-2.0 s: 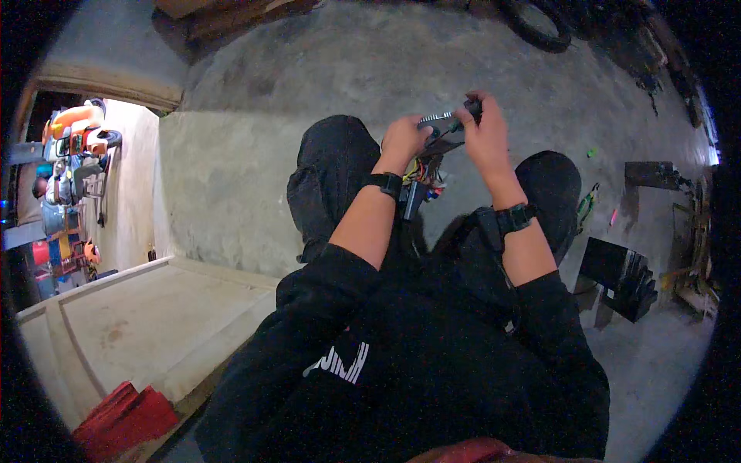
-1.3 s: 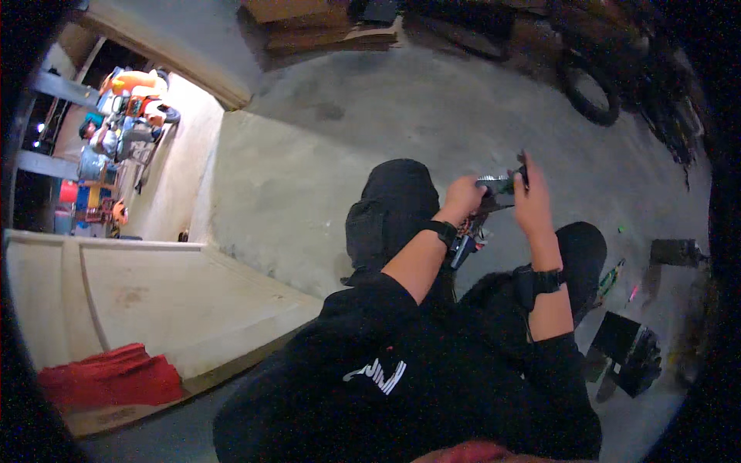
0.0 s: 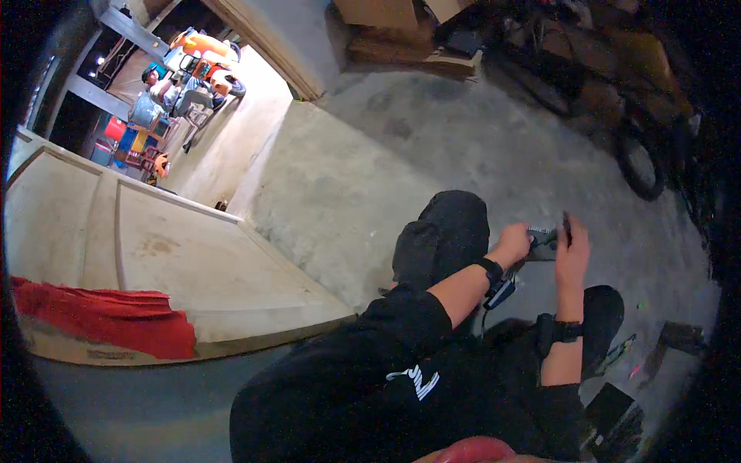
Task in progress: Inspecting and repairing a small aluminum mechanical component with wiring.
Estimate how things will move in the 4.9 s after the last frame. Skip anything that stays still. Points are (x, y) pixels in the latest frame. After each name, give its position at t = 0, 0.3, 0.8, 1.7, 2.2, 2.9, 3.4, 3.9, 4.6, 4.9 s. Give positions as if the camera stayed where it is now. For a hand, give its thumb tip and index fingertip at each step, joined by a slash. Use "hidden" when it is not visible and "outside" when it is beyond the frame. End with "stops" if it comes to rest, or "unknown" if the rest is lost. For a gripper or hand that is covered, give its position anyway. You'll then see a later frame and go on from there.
screwdriver with black and green handle: (565, 229) (561, 226) (557, 219) (555, 222) (562, 230) (560, 217) stops
right hand: (562, 230)/(569, 213) (560, 230)/(569, 211) (549, 222)/(561, 207) stops

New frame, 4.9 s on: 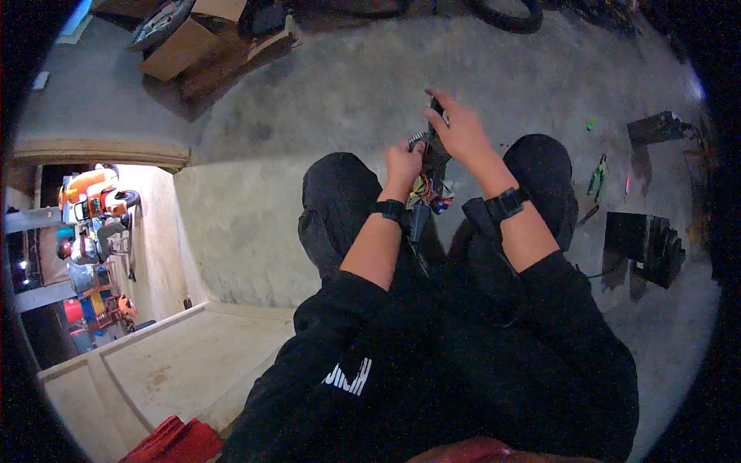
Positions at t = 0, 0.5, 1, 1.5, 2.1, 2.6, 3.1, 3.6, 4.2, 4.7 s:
gray finned aluminum controller box with wires: (432, 153) (437, 147) (432, 150) (432, 150) (439, 144) (441, 144) (445, 143) (441, 143) (436, 152) (442, 145)
screwdriver with black and green handle: (435, 109) (446, 108) (442, 107) (440, 110) (451, 108) (445, 110) (455, 110) (446, 108) (448, 118) (454, 109)
right hand: (431, 115)/(435, 91) (438, 114)/(438, 94) (437, 113)/(444, 92) (438, 119)/(437, 93) (443, 112)/(446, 91) (444, 122)/(441, 93) (451, 112)/(454, 88) (446, 116)/(443, 92) (440, 121)/(448, 103) (451, 116)/(449, 95)

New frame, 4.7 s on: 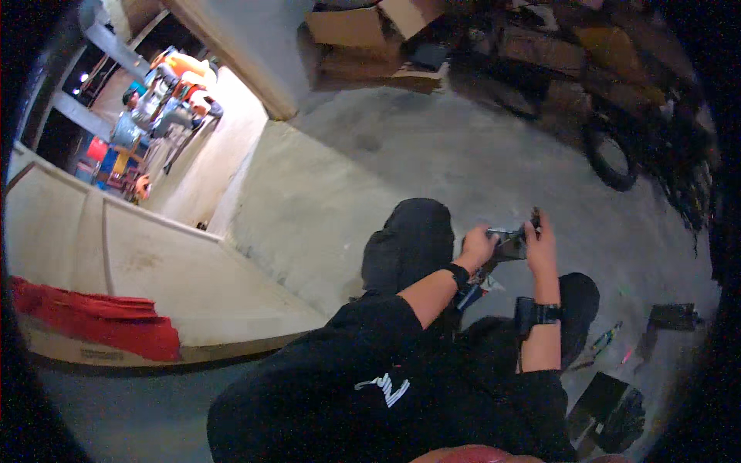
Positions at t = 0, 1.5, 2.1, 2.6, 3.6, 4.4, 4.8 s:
gray finned aluminum controller box with wires: (508, 244) (500, 242) (497, 244) (476, 236) (495, 236) (510, 259) (492, 250)
left hand: (496, 236)/(490, 231) (492, 231)/(485, 224) (483, 228)/(476, 220) (471, 229)/(463, 225) (481, 236)/(478, 227) (497, 246)/(488, 231) (486, 241)/(483, 239)
right hand: (530, 225)/(537, 208) (521, 222)/(533, 215) (529, 220)/(539, 226) (500, 235)/(506, 237) (508, 240)/(517, 247) (509, 254)/(514, 264) (501, 256)/(513, 267)

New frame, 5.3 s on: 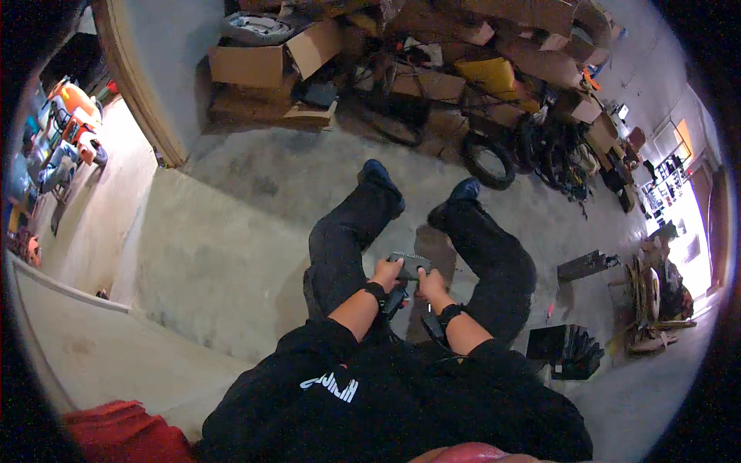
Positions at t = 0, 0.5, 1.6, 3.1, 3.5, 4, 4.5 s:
gray finned aluminum controller box with wires: (409, 266) (378, 256) (412, 255) (412, 257) (412, 252) (405, 252) (415, 252)
screwdriver with black and green handle: hidden hidden hidden hidden (436, 287) (498, 283) (453, 244)
left hand: (397, 256)/(393, 256) (370, 250)/(363, 239) (406, 256)/(403, 244) (406, 253)/(401, 245) (402, 249)/(399, 239) (398, 250)/(392, 239) (404, 249)/(393, 239)
right hand: (413, 266)/(424, 271) (392, 260)/(403, 266) (442, 276)/(447, 278) (414, 301)/(420, 297) (433, 269)/(431, 268) (512, 256)/(509, 252) (443, 239)/(443, 238)

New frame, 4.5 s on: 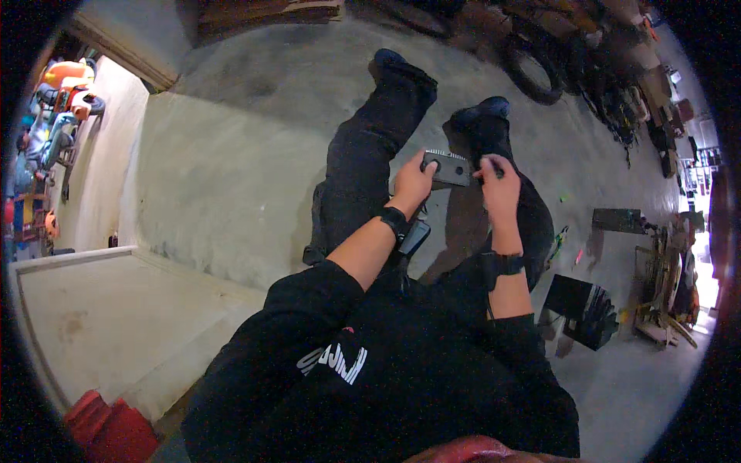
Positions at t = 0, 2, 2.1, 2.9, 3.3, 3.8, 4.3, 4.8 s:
gray finned aluminum controller box with wires: (447, 169) (417, 169) (415, 168) (419, 165) (419, 166) (422, 166) (421, 165) (438, 169)
screwdriver with black and green handle: (496, 169) hidden hidden hidden hidden hidden hidden (472, 148)
left hand: (434, 164)/(421, 150) (434, 167)/(430, 165) stops
right hand: (483, 161)/(483, 159) (436, 160)/(442, 157) (435, 162)/(441, 158) (436, 162)/(444, 161) (433, 161)/(443, 161) (436, 163)/(442, 158) (435, 164)/(442, 164) (457, 143)/(468, 148)

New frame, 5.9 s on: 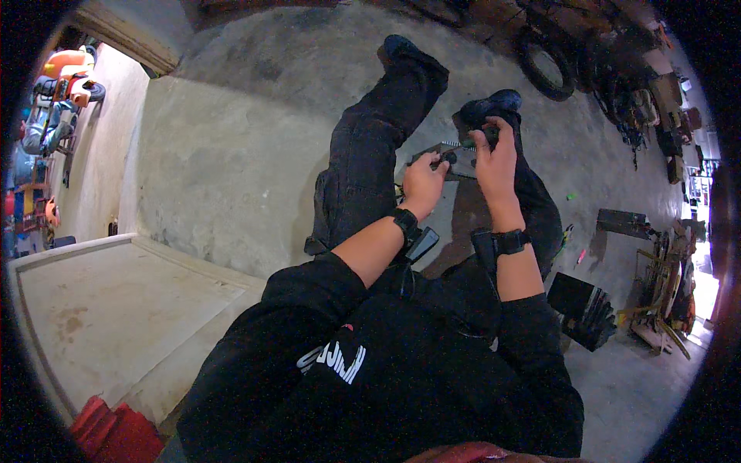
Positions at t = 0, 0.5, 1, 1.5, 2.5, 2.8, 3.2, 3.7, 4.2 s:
gray finned aluminum controller box with wires: (454, 160) (453, 159) (453, 158) (457, 159) (435, 155) stops
right hand: (478, 132)/(491, 119) (478, 131)/(491, 118) (479, 131)/(493, 120) (487, 134)/(497, 123) (452, 155)/(457, 151) (448, 157)/(451, 152) (448, 156)/(453, 152) stops

